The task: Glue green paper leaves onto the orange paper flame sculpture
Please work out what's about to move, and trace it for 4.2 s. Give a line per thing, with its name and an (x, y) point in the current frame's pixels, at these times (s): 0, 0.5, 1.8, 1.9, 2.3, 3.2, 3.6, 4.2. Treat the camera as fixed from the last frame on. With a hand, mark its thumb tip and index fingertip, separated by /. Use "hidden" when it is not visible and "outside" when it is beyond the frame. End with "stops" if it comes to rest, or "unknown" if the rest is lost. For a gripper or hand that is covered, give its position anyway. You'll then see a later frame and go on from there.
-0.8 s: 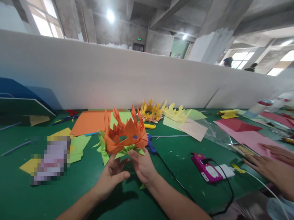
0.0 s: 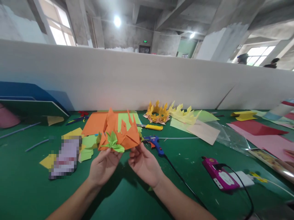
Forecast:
orange paper flame crown: (119, 134) (126, 137) (119, 136) (117, 136) (119, 138) (123, 138) (124, 138) (125, 140)
blue hot glue gun: (154, 143) (154, 143) (153, 141) (153, 138) (160, 125) (147, 153) (146, 153) (144, 154)
left hand: (112, 146)/(112, 139) (121, 155)/(123, 147) (117, 144)/(117, 141) (117, 145)/(118, 142) (117, 145)/(121, 143) (122, 147)/(127, 145) (124, 148)/(129, 147) (129, 151)/(129, 159)
right hand: (141, 140)/(137, 146) (135, 147)/(135, 156) (156, 148)/(157, 146) (157, 144)/(158, 143) (158, 135)/(160, 135) (148, 158)/(147, 156) stops

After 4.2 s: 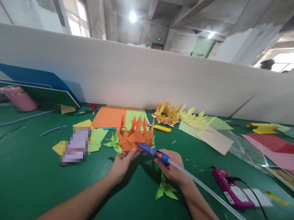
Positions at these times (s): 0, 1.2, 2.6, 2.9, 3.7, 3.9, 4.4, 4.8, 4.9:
orange paper flame crown: (135, 136) (134, 136) (134, 136) (134, 135) (132, 135) (133, 135) (133, 136) (129, 134) (129, 134)
left hand: (138, 148)/(136, 156) (138, 148)/(138, 151) (138, 148)/(138, 151) (138, 148)/(138, 150) (135, 147)/(136, 146) (137, 148)/(137, 152) (138, 148)/(138, 149) (135, 146)/(136, 148) (135, 146)/(135, 148)
right hand: (156, 158)/(156, 157) (156, 161)/(153, 155) (156, 158)/(155, 156) (156, 158)/(156, 157) (155, 161)/(154, 158) (154, 160)/(154, 158) (157, 158)/(155, 156) (158, 158)/(155, 152) (159, 156)/(158, 151)

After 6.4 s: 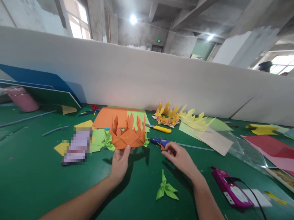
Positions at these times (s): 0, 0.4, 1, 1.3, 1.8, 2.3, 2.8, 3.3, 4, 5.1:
orange paper flame crown: (128, 134) (130, 134) (131, 134) (131, 134) (131, 134) (131, 134) (132, 135) (131, 136) (135, 138) (135, 138)
blue hot glue gun: (162, 143) (167, 147) stops
green folded paper leaf: (165, 187) (164, 190) (152, 178) (150, 177) (150, 178) (148, 176) (146, 178) (139, 142) (138, 145) (138, 146)
left hand: (129, 145)/(128, 140) (132, 145)/(131, 142) (133, 145)/(131, 145) (133, 145)/(132, 146) (134, 145)/(132, 146) (134, 145)/(133, 144) (135, 145)/(134, 144) (138, 148)/(135, 150) (141, 153)/(140, 152) (142, 154)/(139, 154)
right hand: (162, 154)/(165, 154) (167, 194)/(157, 179) (156, 174)/(147, 177) (151, 174)/(147, 174) (151, 176)/(147, 179) (154, 176)/(144, 179) (151, 178)/(147, 185) (144, 146)/(139, 147) (141, 149)/(138, 147) (141, 150)/(136, 149)

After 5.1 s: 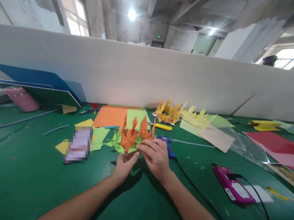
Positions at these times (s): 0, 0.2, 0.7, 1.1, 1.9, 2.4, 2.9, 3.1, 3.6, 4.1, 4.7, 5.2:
orange paper flame crown: (136, 136) (136, 136) (136, 137) (136, 136) (137, 137) (137, 136) (136, 137) (136, 137) (137, 137) (137, 137) (136, 135) (124, 120)
blue hot glue gun: (167, 145) (167, 145) (167, 145) (167, 145) (167, 145) (167, 145) (167, 145) (167, 145) (167, 145) (167, 145) (167, 145) (164, 139)
green folded paper leaf: (137, 144) (137, 143) (137, 144) (138, 143) (138, 143) (138, 142) (138, 143) (138, 143) (138, 142) (138, 143) (137, 141) (129, 125)
left hand: (142, 151)/(139, 151) (142, 151)/(139, 153) (140, 150)/(139, 151) (139, 149)/(138, 151) (140, 150)/(139, 150) (140, 150)/(140, 151) (140, 150)/(138, 152) (139, 150)/(138, 152) (139, 149)/(139, 151) (141, 150)/(138, 153) (137, 146)/(136, 149) (125, 131)/(119, 140)
right hand: (141, 148)/(136, 146) (141, 148)/(136, 146) (141, 149)/(134, 146) (141, 148)/(136, 146) (141, 148)/(135, 142) (141, 148)/(135, 142) (140, 148)/(135, 143) (140, 148)/(135, 144) (140, 148)/(135, 144) (140, 148)/(135, 143) (142, 148)/(135, 142) (167, 143)/(170, 138)

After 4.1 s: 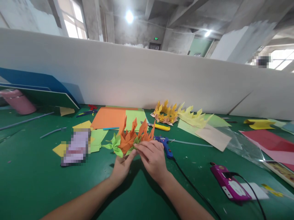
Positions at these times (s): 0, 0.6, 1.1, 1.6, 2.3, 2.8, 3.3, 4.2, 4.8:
orange paper flame crown: (135, 138) (133, 136) (136, 116) (129, 104) (129, 104) (130, 101) (125, 104) stops
blue hot glue gun: (165, 145) (165, 145) (162, 140) (169, 135) (171, 138) stops
green folded paper leaf: (136, 144) (134, 142) (138, 122) (131, 106) (129, 110) (131, 108) (127, 112) stops
left hand: (139, 151)/(137, 154) (135, 148)/(135, 150) (123, 133)/(117, 141) (118, 115)/(116, 119) (123, 122)/(121, 119) (122, 127)/(121, 120) (128, 128)/(124, 121) (97, 131)/(103, 128) (103, 112)/(107, 114)
right hand: (138, 149)/(133, 144) (140, 149)/(133, 143) (165, 144)/(168, 139) (174, 141)/(173, 139) (135, 157)/(132, 158) (114, 183)/(112, 181) unknown

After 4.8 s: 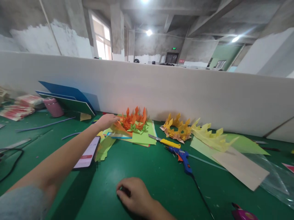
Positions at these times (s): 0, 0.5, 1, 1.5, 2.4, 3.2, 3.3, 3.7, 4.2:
orange paper sheet: (119, 126) (121, 128) (122, 131) (116, 134) (117, 139) (126, 166) (127, 167) (132, 169) (135, 179)
left hand: (115, 120)/(118, 122) (113, 122)/(117, 125) (116, 127)/(123, 129) (117, 140)/(122, 147) (124, 154)/(124, 160) (156, 198)/(159, 191) (160, 205)/(162, 197) outside/(171, 203) (153, 178)/(159, 168)
right hand: (119, 191)/(116, 190) (123, 148)/(124, 139) (145, 136)/(137, 139) (142, 133)/(135, 138) (131, 138)/(130, 135) (160, 176)/(145, 170) (159, 180)/(146, 174) (150, 192)/(147, 187) (162, 184)/(147, 184)

